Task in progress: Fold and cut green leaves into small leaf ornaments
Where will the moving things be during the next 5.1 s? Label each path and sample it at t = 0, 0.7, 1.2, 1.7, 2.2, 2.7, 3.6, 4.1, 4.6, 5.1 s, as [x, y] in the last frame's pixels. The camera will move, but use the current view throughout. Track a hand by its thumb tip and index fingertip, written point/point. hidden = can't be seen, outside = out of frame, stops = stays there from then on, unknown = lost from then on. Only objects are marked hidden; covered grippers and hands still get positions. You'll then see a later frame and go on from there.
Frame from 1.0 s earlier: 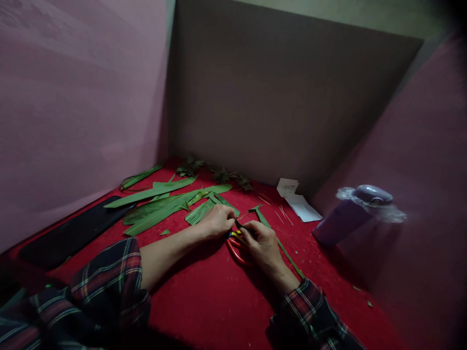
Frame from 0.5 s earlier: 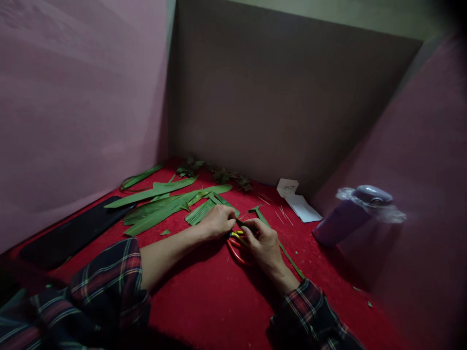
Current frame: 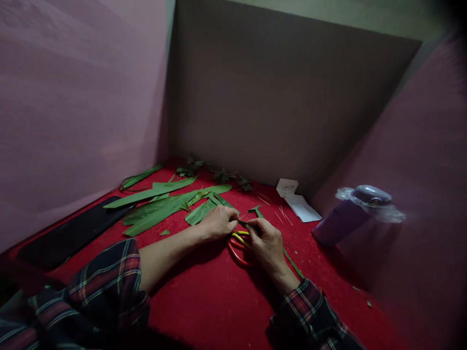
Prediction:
short folded dark green leaf strip: [243, 225] [244, 209] [239, 200] [236, 196] [242, 203] [247, 207] [250, 208] [252, 211] [254, 213] [256, 220]
long leaf ornament with knotted tip: [285, 252] [269, 224] [262, 210] [257, 216] [244, 228] [246, 225] [250, 225] [252, 226] [253, 230] [247, 235]
left hand: [234, 222]/[238, 226] [231, 213]/[234, 216] [229, 206]/[231, 208] [235, 200]/[232, 200] [234, 211]/[233, 213] [238, 215]/[236, 217] [245, 216]/[242, 219] [246, 219]/[242, 221] [247, 220]/[241, 222] [248, 225]/[241, 227]
right hand: [248, 226]/[245, 227] [260, 213]/[264, 215] [262, 213]/[265, 216] [262, 218]/[265, 222] [252, 229]/[253, 233] [254, 225]/[255, 231] [260, 225]/[257, 228] [263, 225]/[260, 228] [263, 217]/[259, 215] [253, 228]/[249, 222]

